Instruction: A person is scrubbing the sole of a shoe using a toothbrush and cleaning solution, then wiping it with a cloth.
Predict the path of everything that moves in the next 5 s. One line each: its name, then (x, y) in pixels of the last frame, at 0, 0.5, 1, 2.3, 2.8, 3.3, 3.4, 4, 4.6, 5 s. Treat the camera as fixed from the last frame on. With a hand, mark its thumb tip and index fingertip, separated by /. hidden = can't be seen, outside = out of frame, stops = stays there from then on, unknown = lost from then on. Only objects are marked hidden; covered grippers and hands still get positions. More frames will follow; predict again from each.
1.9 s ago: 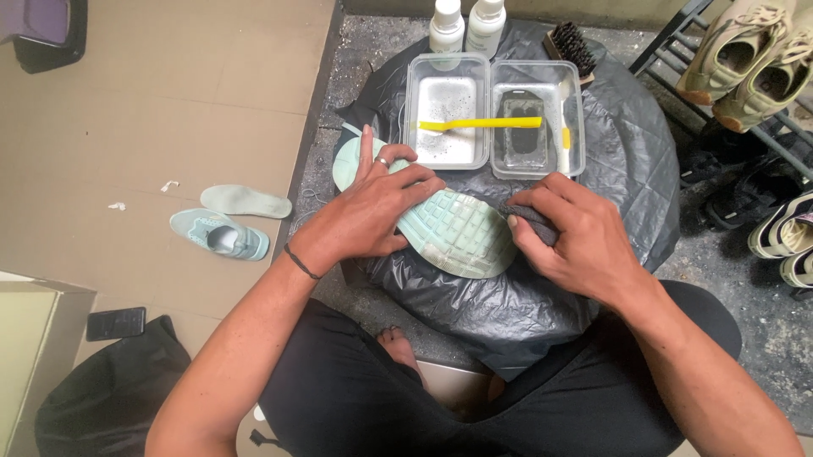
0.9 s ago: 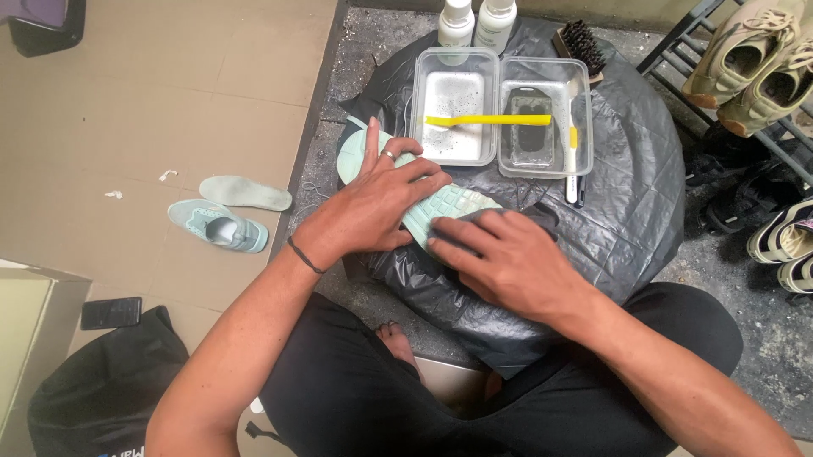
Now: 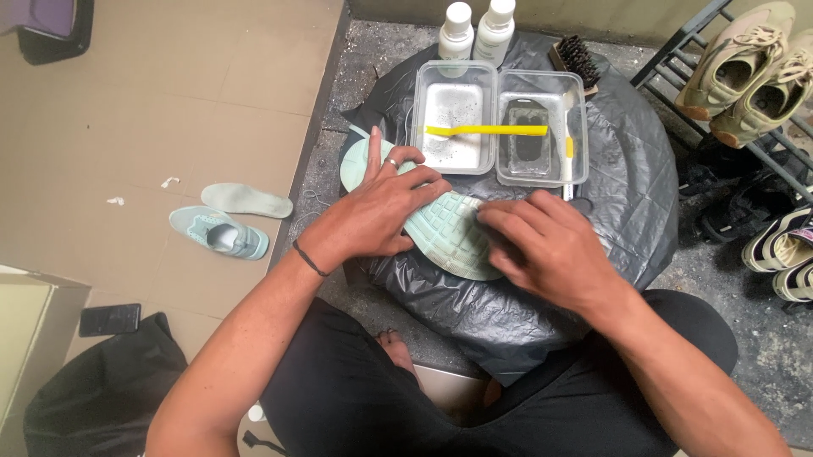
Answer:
dark gray and yellow cloth: (521, 234) (511, 221) (510, 216) (528, 233) (548, 241) (553, 228) (556, 236) (538, 255) (538, 248) (549, 262)
left hand: (404, 246)/(442, 190) (406, 242)/(444, 189) (405, 242)/(443, 190) (410, 241)/(444, 188) (407, 245)/(443, 190) (413, 256)/(450, 186) (425, 266)/(455, 188) (464, 215)/(448, 215) (521, 327)/(500, 285) (519, 279)/(517, 263)
right hand: (491, 240)/(478, 221) (466, 233)/(456, 218) (479, 210)/(481, 201) (506, 244)/(507, 236) (485, 270)/(495, 274) (538, 235)/(528, 194) (542, 236)/(533, 190) (554, 262)/(547, 212) (560, 229)/(546, 198) (531, 301)/(519, 244)

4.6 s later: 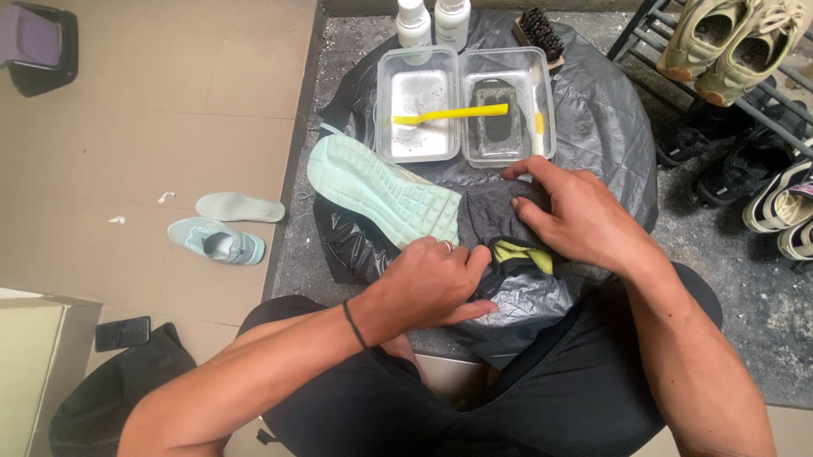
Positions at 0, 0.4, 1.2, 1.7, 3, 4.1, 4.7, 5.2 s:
dark gray and yellow cloth: (503, 228) (506, 242) (483, 259) (505, 234) (517, 181) (533, 179) stops
left hand: (493, 309)/(468, 269) (480, 261)/(478, 245) (452, 247)/(447, 237) (401, 213)/(399, 178) (399, 250)/(422, 183) stops
right hand: (524, 208)/(509, 178) (488, 281)/(472, 226) (467, 247)/(463, 230) (474, 222)/(464, 208) (437, 233)/(439, 230) (457, 212)/(442, 211) (466, 202)/(453, 201) (457, 209)/(445, 210)

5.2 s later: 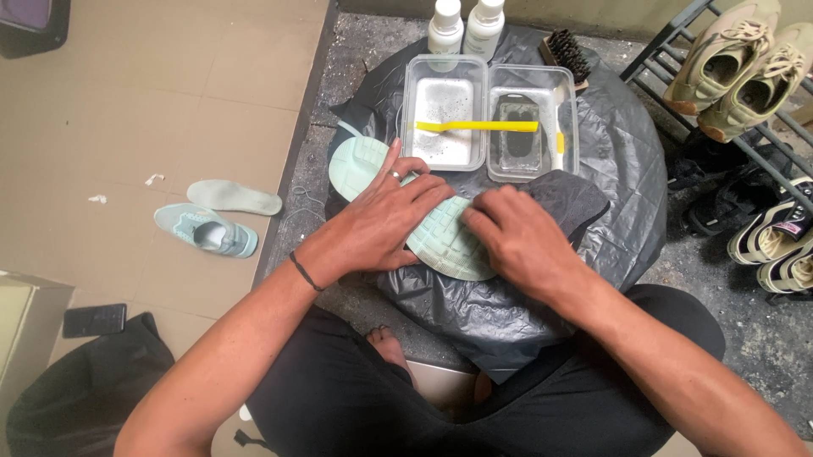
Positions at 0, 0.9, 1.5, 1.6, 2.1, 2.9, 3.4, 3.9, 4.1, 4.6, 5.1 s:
dark gray and yellow cloth: (564, 203) (566, 206) (549, 233) (550, 233) (541, 225) (543, 213) (541, 218) (549, 216) (558, 210) (558, 219) (554, 220)
right hand: (481, 222)/(467, 222) (483, 217)/(478, 215) (515, 249)/(521, 259) (520, 252)/(525, 258) (510, 223)/(514, 235) (457, 226)/(460, 208) (463, 258)/(457, 256) (475, 256)/(474, 256) (492, 228)/(495, 223) (479, 258)/(483, 251) (468, 228)/(466, 226)

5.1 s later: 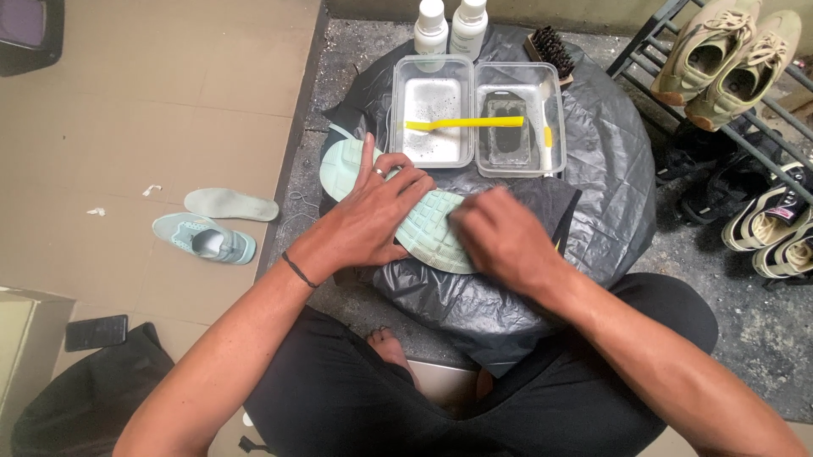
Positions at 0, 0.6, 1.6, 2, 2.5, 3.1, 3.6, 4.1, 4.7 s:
left hand: (401, 253)/(430, 187) (406, 252)/(431, 184) (397, 209)/(426, 130) (428, 229)/(469, 151) (442, 207)/(462, 162) (414, 263)/(440, 186) stops
right hand: (459, 222)/(456, 220) (452, 206)/(451, 199) (443, 231)/(446, 206) (440, 219)/(443, 195) (469, 195)/(460, 188) (463, 203)/(459, 191) (447, 235)/(440, 231) (468, 259)/(452, 252) (476, 237)/(467, 229)

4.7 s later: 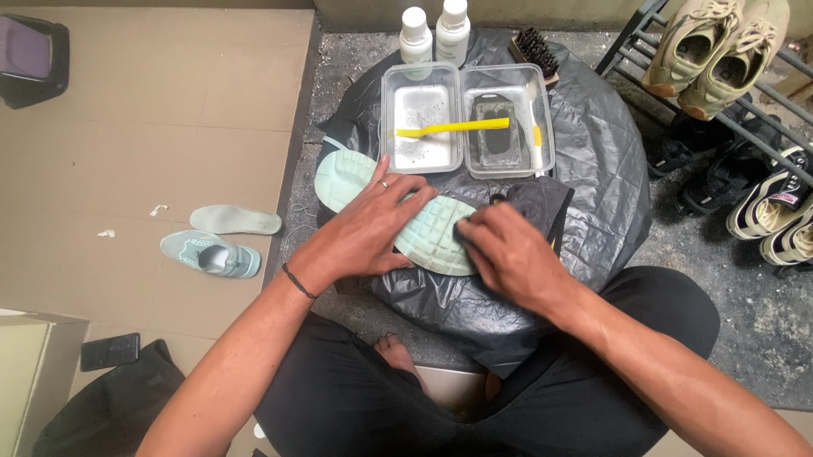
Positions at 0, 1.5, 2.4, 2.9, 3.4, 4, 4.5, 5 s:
dark gray and yellow cloth: (536, 211) (609, 169) stops
yellow toothbrush: (453, 127) (451, 126) (457, 120) (450, 130) (459, 126) (455, 140) (459, 149) (480, 121)
left hand: (407, 267)/(431, 193) (393, 189)/(392, 175) (391, 186)/(394, 167) (395, 196)/(397, 177) (396, 198)/(399, 182) stops
right hand: (469, 240)/(459, 233) (450, 132)/(449, 124) (456, 123)/(457, 124) (455, 137)/(457, 131) (459, 131)/(464, 132) (457, 149)/(457, 144) (467, 154)/(465, 150) (495, 125)/(494, 120)

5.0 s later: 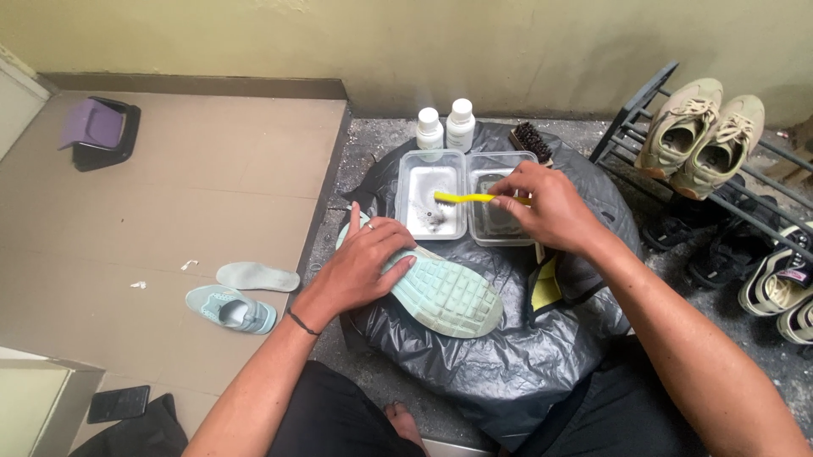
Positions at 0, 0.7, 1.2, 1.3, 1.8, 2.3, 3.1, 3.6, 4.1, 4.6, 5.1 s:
yellow toothbrush: (483, 198) (530, 201) (526, 206) (522, 207) (527, 202) (485, 257) (479, 247) (484, 237) (475, 252) (467, 272) (482, 245)
left hand: (410, 262)/(414, 248) (417, 260)/(420, 249) (420, 273)/(423, 249) (423, 283)/(424, 251) (417, 344)/(432, 252) (423, 345)/(444, 253) (420, 333)/(442, 258) (424, 330)/(445, 258) (426, 322)/(443, 260) stops
right hand: (496, 202)/(496, 197) (534, 205)/(535, 204) (535, 212)/(535, 210) (533, 212)/(536, 207) (548, 206)/(539, 198) (462, 277)/(501, 253) (455, 272)/(479, 246) (470, 261)/(492, 232) (450, 279)/(479, 257) (445, 293)/(473, 275) (460, 268)/(492, 248)

